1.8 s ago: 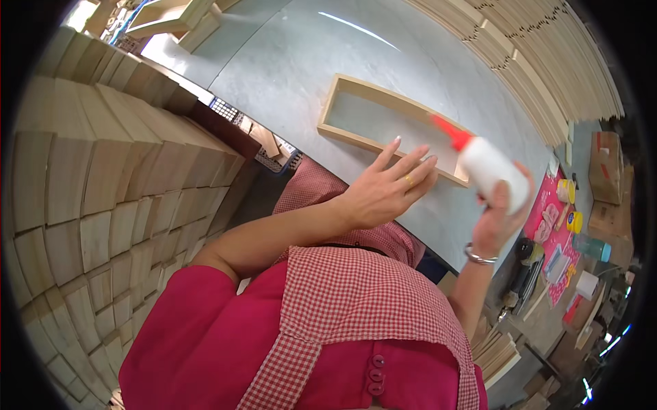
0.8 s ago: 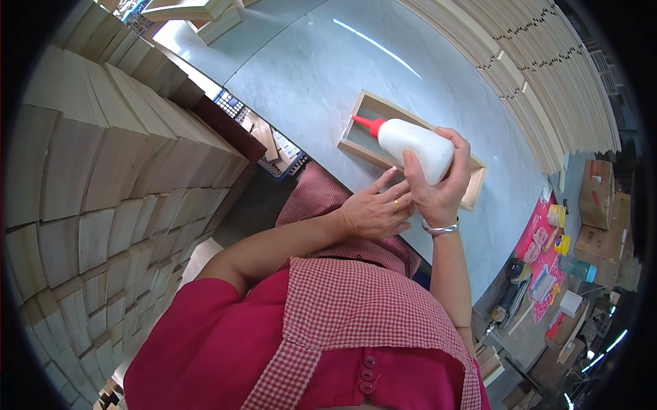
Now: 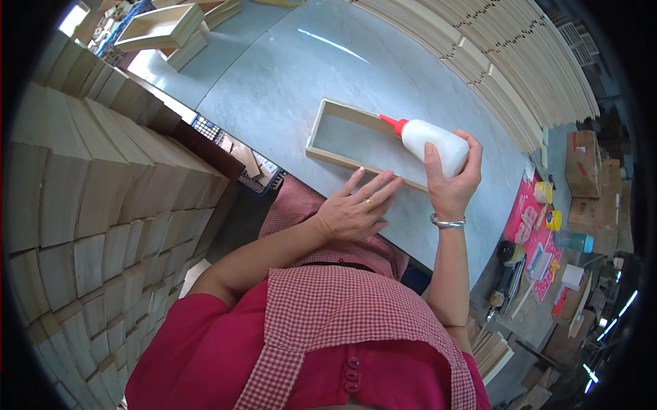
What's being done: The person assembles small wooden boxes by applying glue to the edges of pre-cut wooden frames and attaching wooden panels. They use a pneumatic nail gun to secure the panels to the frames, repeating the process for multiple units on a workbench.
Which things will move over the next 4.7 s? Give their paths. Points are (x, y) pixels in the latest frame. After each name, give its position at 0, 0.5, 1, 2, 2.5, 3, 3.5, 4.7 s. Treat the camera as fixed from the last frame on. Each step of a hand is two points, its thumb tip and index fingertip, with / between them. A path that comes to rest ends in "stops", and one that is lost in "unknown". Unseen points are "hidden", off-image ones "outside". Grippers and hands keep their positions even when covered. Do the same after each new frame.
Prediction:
white glue bottle with red nozzle: (432, 145) (480, 179) (494, 200) (377, 179) (442, 213) (483, 239) (536, 226) (527, 207)
rectangular wooden box frame: (372, 143) (382, 149) (383, 148) (382, 144) (383, 145) (382, 150) (393, 152) (392, 167)
left hand: (382, 224)/(391, 199) (378, 222)/(384, 199) (377, 219)/(379, 199) (377, 227)/(383, 205) (378, 225)/(387, 203) (374, 223)/(382, 201) (364, 221)/(378, 207) (358, 175)/(399, 154)
right hand: (427, 146)/(457, 132) (475, 177)/(500, 171) (489, 197)/(513, 192) (371, 181)/(403, 158) (439, 211)/(468, 199) (481, 235)/(502, 231) (523, 223)/(532, 237) (419, 310)/(413, 323)

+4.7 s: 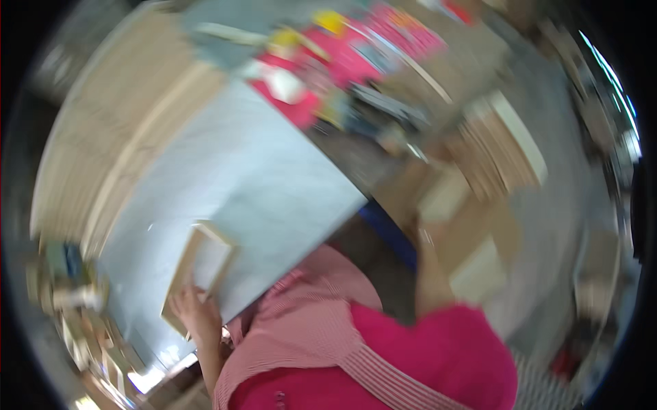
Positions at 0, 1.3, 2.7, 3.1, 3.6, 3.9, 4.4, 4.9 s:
rectangular wooden box frame: (198, 277) (189, 306) (207, 299) (216, 286) (212, 285) (212, 285) (210, 277) (211, 270)
flat wooden panel: (443, 195) (171, 271) (195, 277) (203, 266) (199, 268) (198, 269) (202, 267) (204, 263)
yellow pneumatic nail gun: (368, 115) (368, 115) (368, 115) (368, 115) (368, 115) (368, 115) (365, 106) (276, 194)
left hand: (207, 298)/(188, 270) (199, 343)/(178, 341) (192, 328)/(187, 326) (192, 329)/(188, 328) (191, 330)/(188, 330) (191, 335)/(180, 332) (231, 257)/(204, 247) (232, 249)/(207, 241)
right hand: (414, 213)/(431, 218) (231, 258)/(169, 226) (236, 245)/(190, 238) (235, 226)/(218, 209) (250, 237)/(253, 234) (253, 227)/(252, 217) (372, 127)/(373, 99) (282, 219)/(277, 185)

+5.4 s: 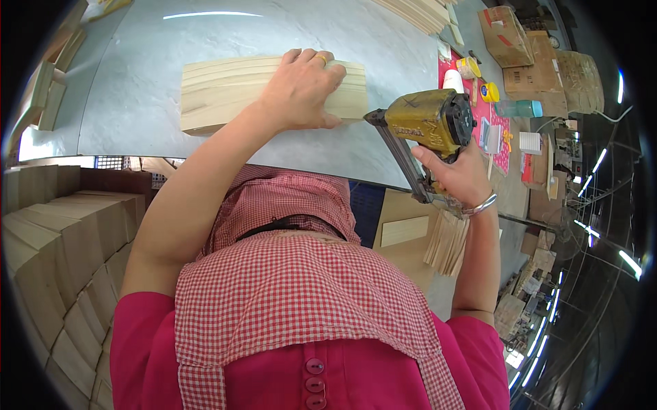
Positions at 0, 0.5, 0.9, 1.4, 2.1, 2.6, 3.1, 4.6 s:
rectangular wooden box frame: (272, 105) (278, 100) (313, 98) (307, 98) (307, 93) (248, 71) (266, 77) (266, 90)
flat wooden panel: (272, 92) (277, 92) (312, 90) (306, 91) (310, 86) (255, 65) (273, 65) (273, 80)
yellow pneumatic nail gun: (426, 130) (433, 129) (417, 117) (410, 119) (332, 138) (379, 135) (392, 158) (380, 106)
left hand: (332, 114)/(327, 84) (219, 122)/(213, 88) (277, 122)/(271, 87) (264, 127)/(258, 91) (254, 138)/(248, 99) (283, 182)/(261, 141) (203, 42)/(189, 29) (192, 35)/(181, 29)
right hand: (415, 150)/(425, 132) (421, 151)/(432, 128) (405, 140)/(417, 116) (400, 143)/(409, 124) (325, 170)/(333, 147) (361, 165)/(372, 141) (381, 183)/(389, 162) (382, 141)/(388, 116)

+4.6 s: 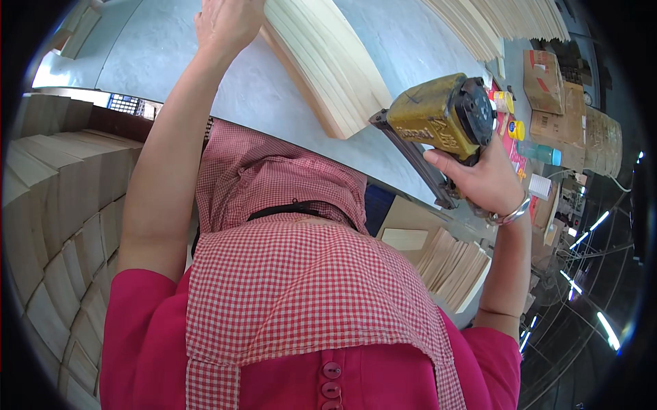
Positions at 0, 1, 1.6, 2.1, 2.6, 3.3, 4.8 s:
rectangular wooden box frame: (316, 70) (326, 68) (326, 67) (345, 69) (345, 69) (341, 68) (332, 67)
flat wooden panel: (326, 61) (327, 61) (327, 61) (345, 63) stops
yellow pneumatic nail gun: (436, 121) (493, 137) (488, 119) (463, 107) (451, 101) (285, 133) (417, 88)
left hand: outside (361, 90)/(354, 37) (337, 89)/(348, 23) (328, 92)/(334, 33) (309, 101)/(331, 21) (294, 118)/(293, 51) (293, 115)/(252, 45)
right hand: (429, 154)/(437, 131) (461, 147)/(469, 141) (454, 134)/(466, 126) (434, 133)/(444, 123) (431, 134)/(441, 120) (361, 164)/(371, 140) (433, 119)/(448, 106)

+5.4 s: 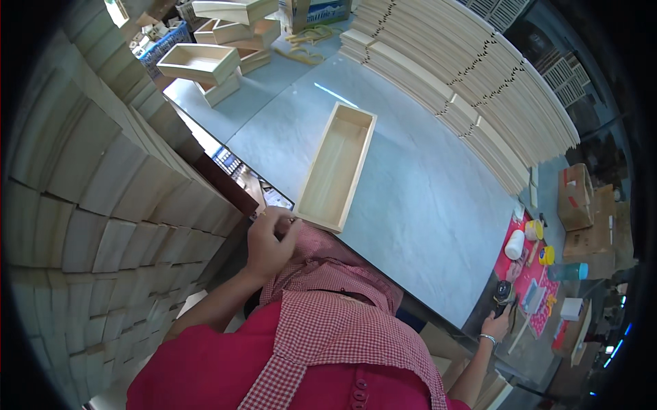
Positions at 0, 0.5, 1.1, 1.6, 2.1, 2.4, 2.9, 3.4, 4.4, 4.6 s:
rectangular wooden box frame: (336, 167) (339, 142) hidden hidden hidden hidden hidden hidden hidden hidden
flat wooden panel: (335, 170) (340, 145) hidden hidden hidden hidden hidden hidden hidden hidden
yellow pneumatic nail gun: (503, 300) hidden hidden hidden (510, 312) (510, 312) (510, 312) (513, 305) (518, 291) (511, 302)
bunch of long grooved wooden strips: (436, 94) (436, 94) (436, 94) (436, 94) (436, 94) (436, 94) (436, 94) (441, 105) (363, 213) (372, 220)
left hand: (298, 220)/(295, 217) (308, 219)/(313, 208) unknown
right hand: (493, 313)/(509, 304) (422, 250)/(433, 238) (408, 239)/(416, 228) (410, 235)/(422, 225) (410, 246)/(415, 229) (436, 199)/(447, 185) (526, 186)/(528, 195) (518, 169)/(518, 180) (499, 301)/(507, 303) (483, 314)/(500, 310)

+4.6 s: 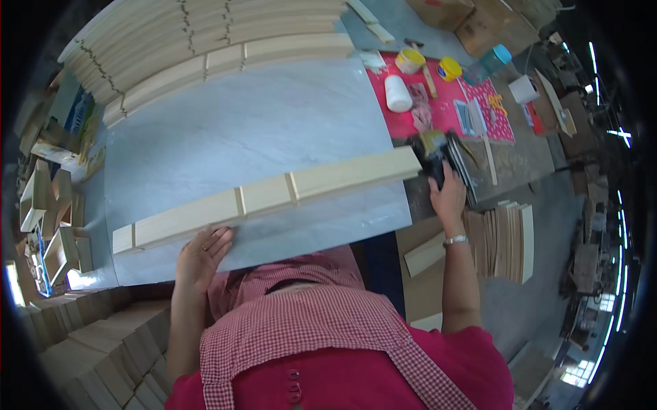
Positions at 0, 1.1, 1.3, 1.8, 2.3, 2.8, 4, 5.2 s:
bunch of long grooved wooden strips: (266, 196) (219, 241) (206, 245) (196, 243) (198, 245) (198, 248) (248, 164) (256, 204)
pink cloth rag: (421, 108) (143, 194) (109, 195) (106, 165) (107, 144) (127, 274) (435, 100) (435, 100)
left hand: (208, 232)/(218, 235) (220, 261)/(198, 232) (218, 264)/(202, 235) (209, 254)/(200, 239) (218, 264)/(200, 235) (219, 261)/(200, 236) (172, 213)/(161, 189) (176, 250)/(156, 227)
right hand: (431, 179)/(444, 161) (168, 198)/(153, 201) (123, 196)/(115, 198) (124, 171)/(121, 171) (119, 141)/(115, 142) (139, 265)/(131, 273) (325, 159)/(318, 131) (336, 198)/(333, 170)

